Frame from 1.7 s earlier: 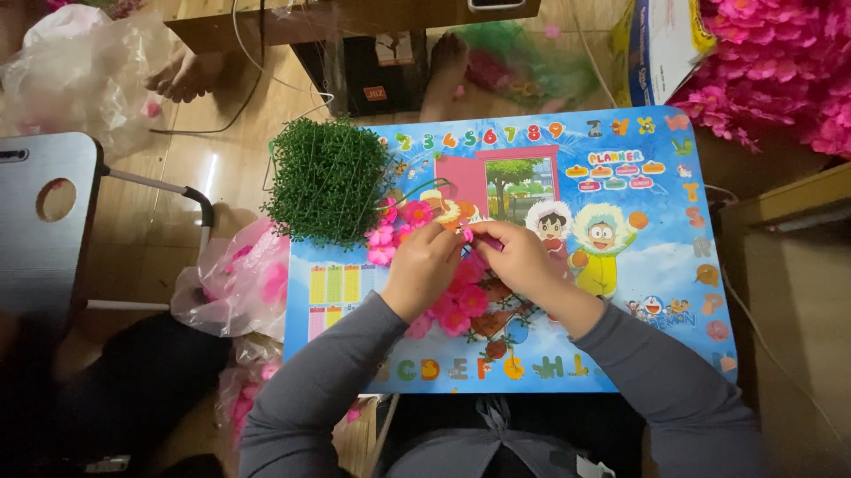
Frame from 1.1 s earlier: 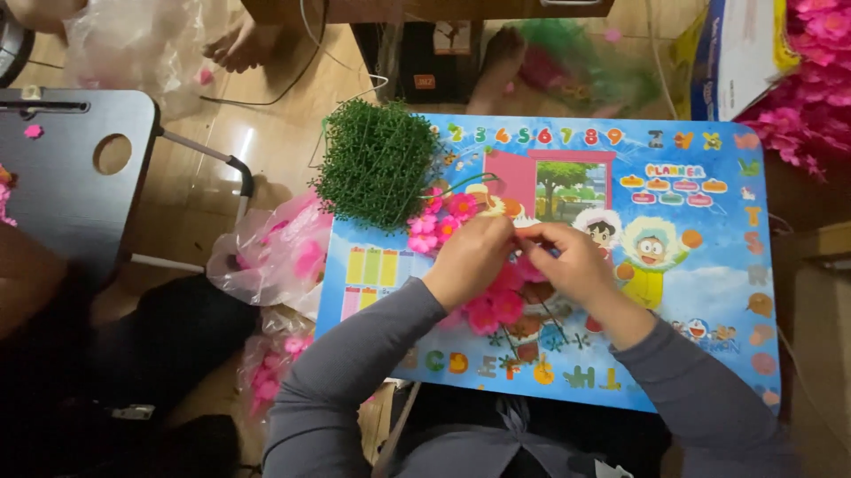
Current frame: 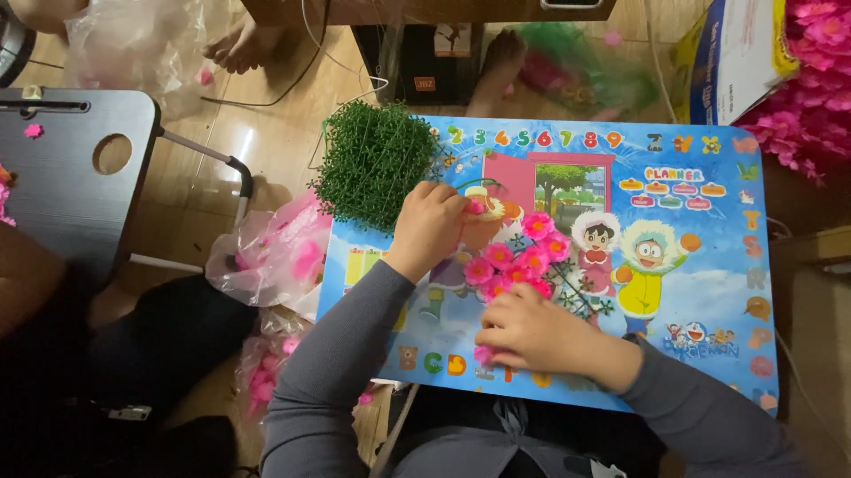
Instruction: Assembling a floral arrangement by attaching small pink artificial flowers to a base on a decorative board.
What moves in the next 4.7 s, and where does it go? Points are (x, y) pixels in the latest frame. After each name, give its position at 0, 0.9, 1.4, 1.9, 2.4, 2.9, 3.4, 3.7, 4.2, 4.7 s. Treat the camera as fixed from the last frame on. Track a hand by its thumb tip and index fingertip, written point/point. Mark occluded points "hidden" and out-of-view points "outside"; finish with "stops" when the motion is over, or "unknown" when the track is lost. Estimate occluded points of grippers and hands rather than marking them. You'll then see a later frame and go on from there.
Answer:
green plastic grid with pink flowers: (535, 276) (535, 276) (535, 276) (535, 276) (532, 291) (545, 287) (540, 284) (535, 284) (525, 289) (513, 294)
small pink flower: (484, 353) (475, 193) (488, 200) (490, 205) (537, 226) (548, 222) (545, 224) (539, 226) (535, 229) (527, 235)
left hand: (466, 211)/(467, 205) (475, 204)/(466, 198) (489, 217)/(484, 197) (490, 226)/(484, 210) (505, 238)/(514, 234) (501, 235)/(504, 228) (503, 239)/(507, 236) (501, 239)/(500, 232) (507, 235)/(507, 236) (503, 237)/(501, 242)
right hand: (493, 361)/(486, 338) (486, 214)/(490, 198) (486, 207)/(493, 211) (490, 206)/(497, 208) (540, 246)/(546, 207) (533, 241)/(544, 204) (524, 241)/(527, 222) (525, 245)/(526, 224) (515, 245)/(515, 223) (509, 245)/(507, 227)

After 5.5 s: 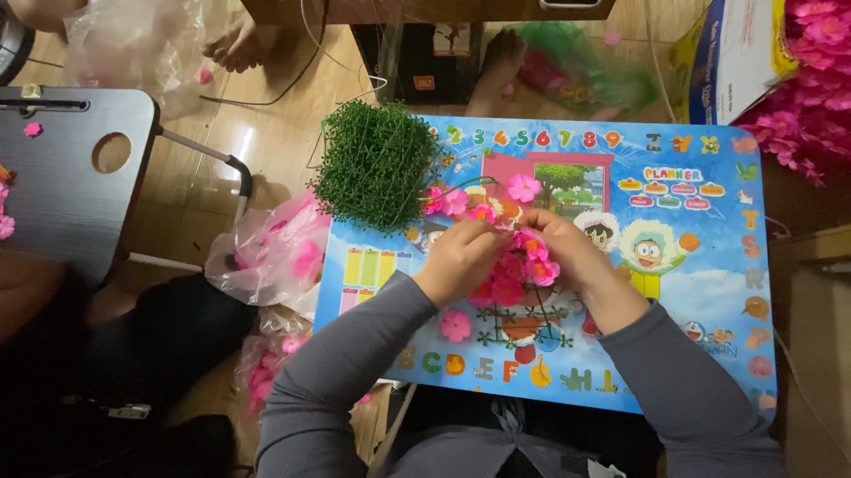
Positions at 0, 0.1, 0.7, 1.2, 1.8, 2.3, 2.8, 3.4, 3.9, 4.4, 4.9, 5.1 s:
left hand: (505, 238)/(503, 241) (503, 239)/(501, 239) (502, 245)/(506, 243) (503, 245)/(509, 246) (496, 240)/(500, 220) (500, 246)/(505, 230) (501, 246)/(507, 241) (526, 251)/(521, 252) (501, 246)/(497, 232) (494, 242)/(499, 239) (498, 236)/(489, 220) (497, 240)/(489, 222)
right hand: (517, 230)/(518, 227) (520, 230)/(520, 228) (518, 251)/(519, 240) (510, 247)/(512, 251) (534, 216)/(513, 219) (531, 242)/(515, 222) (524, 229)/(511, 242) (511, 250)/(511, 232) (516, 233)/(509, 242) (512, 242)/(502, 223) (521, 255)/(509, 231) (523, 268)/(511, 233)

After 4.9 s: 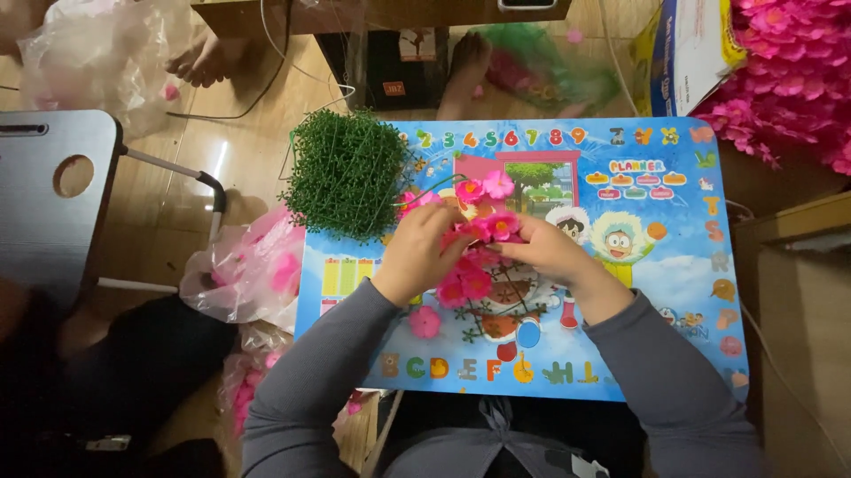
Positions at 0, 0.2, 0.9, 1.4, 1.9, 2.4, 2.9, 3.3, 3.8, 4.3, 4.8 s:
small pale pink flower: (497, 185) (497, 185) (497, 185) (497, 185) (497, 185) (500, 191) (517, 190) (478, 220) (479, 229) (476, 222) (474, 211)
left hand: (471, 237)/(461, 222) (471, 241)/(462, 224) (477, 257)/(465, 248) (467, 234)/(465, 220) (457, 256)/(466, 243) (458, 232)/(462, 214) (456, 234)/(446, 230) (480, 243)/(466, 202) (474, 233)/(471, 222) (471, 226)/(463, 219) (473, 231)/(469, 199)
right hand: (496, 255)/(484, 231) (498, 267)/(486, 234) (509, 263)/(491, 234) (526, 227)/(537, 202) (496, 260)/(493, 245) (499, 201)/(499, 180) (522, 184)/(517, 184) (484, 221)/(483, 204) (488, 219)/(485, 215) (483, 216)/(483, 226) (473, 217)/(483, 219)

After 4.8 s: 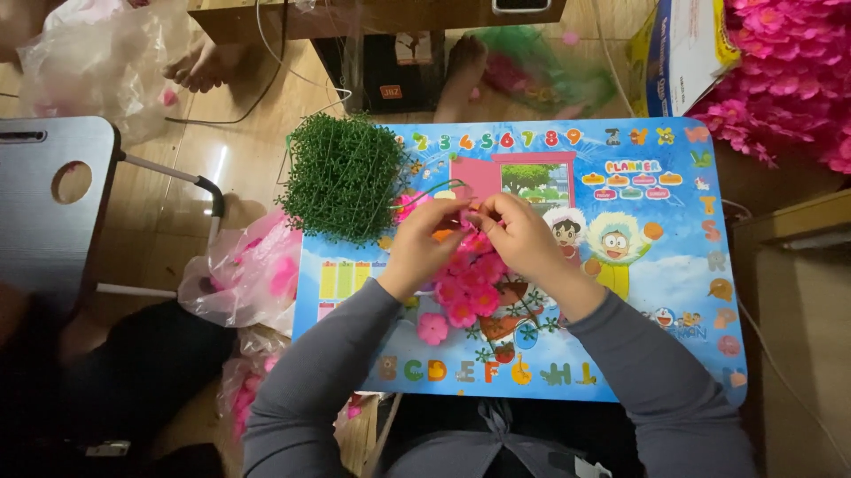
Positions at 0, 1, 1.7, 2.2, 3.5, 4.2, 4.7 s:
green plastic grid with pink flowers: (485, 289) (485, 289) (482, 268) (483, 250) (486, 278) stops
left hand: (470, 232)/(466, 201) (410, 255)/(416, 257) (476, 254)/(477, 246) (480, 256)/(480, 251) (473, 288)/(482, 285) stops
right hand: (470, 218)/(480, 220) (536, 286)/(548, 258) (507, 269)/(514, 237) (505, 255)/(503, 241) (501, 296)/(502, 252) (494, 294)/(495, 243) (498, 293)/(496, 247)

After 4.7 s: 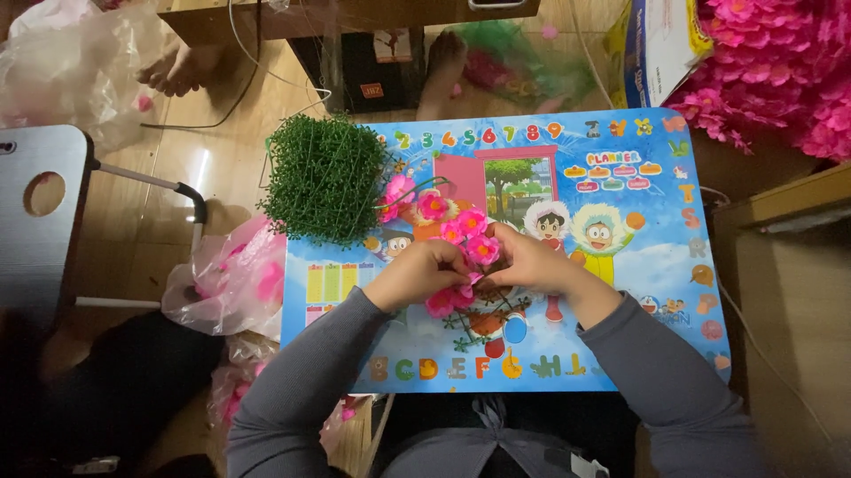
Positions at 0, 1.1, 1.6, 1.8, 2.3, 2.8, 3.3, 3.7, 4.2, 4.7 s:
green plastic grid with pink flowers: (471, 275) (435, 259) (288, 297) (438, 300) stops
small pale pink flower: (423, 328) (423, 328) (423, 328) (566, 259) (630, 297) (555, 283) (456, 222) (440, 228) (452, 254) (440, 238)
left hand: (462, 288)/(462, 278) (425, 274)/(436, 250) (345, 319)/(304, 253) (278, 332)/(233, 288) (237, 297)/(212, 272) (375, 207)/(378, 194) (462, 238)/(458, 206) (449, 238)/(443, 216) (450, 261)/(441, 251) (465, 262)/(446, 223)
right hand: (481, 288)/(478, 242) (493, 274)/(481, 221) (577, 222)/(569, 207) (553, 256)/(563, 252) (633, 312)/(624, 304) (569, 292)/(538, 250) (460, 231)/(463, 173) (459, 220)/(451, 210) (459, 239)/(454, 246) (449, 236)/(448, 230)

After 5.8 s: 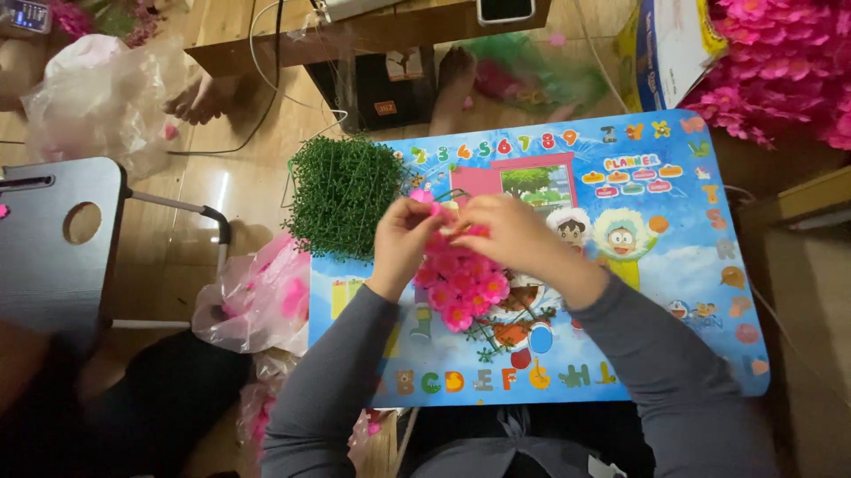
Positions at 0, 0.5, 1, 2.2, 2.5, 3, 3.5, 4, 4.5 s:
green plastic grid with pink flowers: (475, 292) (483, 271) (490, 268) (492, 271) (491, 271) (487, 277) (493, 275) (499, 275) (490, 266)
left hand: (445, 216)/(433, 210) (440, 237)/(442, 227) (466, 232)/(459, 221) (466, 243)/(467, 238) (466, 241)/(468, 238) (470, 238)/(468, 240) (475, 246)/(476, 231) (474, 250)/(477, 225) (478, 244)/(499, 224)
right hand: (461, 243)/(458, 234) (514, 286)/(515, 268) (509, 259)/(497, 216) (491, 234)/(482, 228) (490, 235)/(480, 228) (491, 245)/(481, 234) (500, 229)/(492, 226) (493, 237)/(486, 250) (495, 246)/(495, 255)

